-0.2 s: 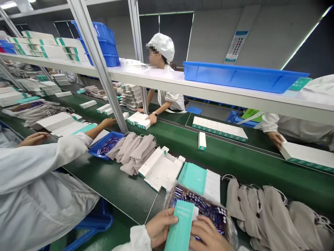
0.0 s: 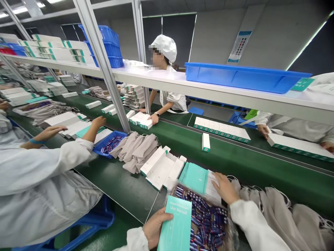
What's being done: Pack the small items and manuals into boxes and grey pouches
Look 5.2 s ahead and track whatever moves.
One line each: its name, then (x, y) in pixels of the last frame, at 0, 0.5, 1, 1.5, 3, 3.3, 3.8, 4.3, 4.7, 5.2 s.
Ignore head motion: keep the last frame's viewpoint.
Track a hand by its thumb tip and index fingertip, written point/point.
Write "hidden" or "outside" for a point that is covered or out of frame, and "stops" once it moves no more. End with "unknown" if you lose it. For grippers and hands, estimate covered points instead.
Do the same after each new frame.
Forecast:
teal user manual: (176, 224) (172, 225) (172, 226) (169, 221) (185, 193) (183, 219) (172, 231) (181, 217) (179, 216) (177, 215)
white instruction leaflet: (213, 187) (214, 187) (216, 174) (181, 229) (177, 192) outside (172, 231) (174, 220) (175, 212) (177, 217)
grey drawstring pouch: hidden hidden hidden hidden (220, 241) (203, 242) (189, 230) (189, 229) (183, 229) (185, 236)
left hand: (175, 217)/(180, 211) (169, 222)/(175, 219) (170, 216)/(174, 213) (176, 206)/(182, 210) (175, 205)/(185, 188) (185, 228)/(197, 224) (182, 229)/(191, 214) (191, 240)/(189, 206) (187, 234)/(186, 203) (190, 245)/(189, 206)
right hand: (213, 184)/(211, 177) (219, 178)/(217, 176) (228, 170)/(227, 171) (187, 199)/(189, 204) outside/(208, 224) outside/(191, 212) (194, 217)/(199, 196) unknown

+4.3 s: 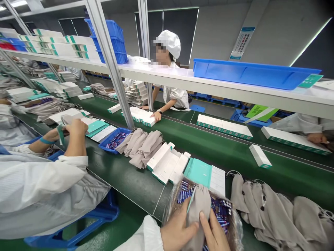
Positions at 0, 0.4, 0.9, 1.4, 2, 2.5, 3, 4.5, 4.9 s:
teal user manual: (189, 206) (188, 205) (185, 204) (183, 203) (189, 208) (198, 205) (191, 219) hidden hidden
white instruction leaflet: (184, 207) (184, 200) (186, 203) (187, 205) (197, 200) (205, 197) (203, 199) hidden hidden
grey drawstring pouch: (197, 216) (191, 216) (194, 223) (192, 224) (195, 221) (207, 205) (204, 213) hidden hidden
white folding carton: (168, 164) (168, 164) (168, 164) (168, 164) (168, 164) (168, 164) (171, 165) (185, 208) (186, 208)
left hand: (200, 226)/(196, 196) (197, 220)/(193, 193) (200, 229)/(196, 196) (198, 223)/(197, 196) (197, 222)/(193, 198) (195, 228)/(198, 196) (162, 160)/(160, 153) (190, 228)/(185, 197) (193, 222)/(188, 197)

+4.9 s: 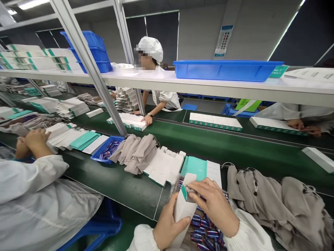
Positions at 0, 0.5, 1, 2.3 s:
grey drawstring pouch: hidden (184, 179) (189, 184) hidden
white folding carton: (184, 207) (187, 206) (188, 215) (189, 225)
left hand: (191, 219)/(185, 196) (188, 195)/(185, 185) (194, 198)/(190, 188) (195, 209)/(185, 193)
right hand: (191, 194)/(187, 188) (204, 185)/(203, 187) (211, 191)/(207, 187) (193, 192)/(186, 187)

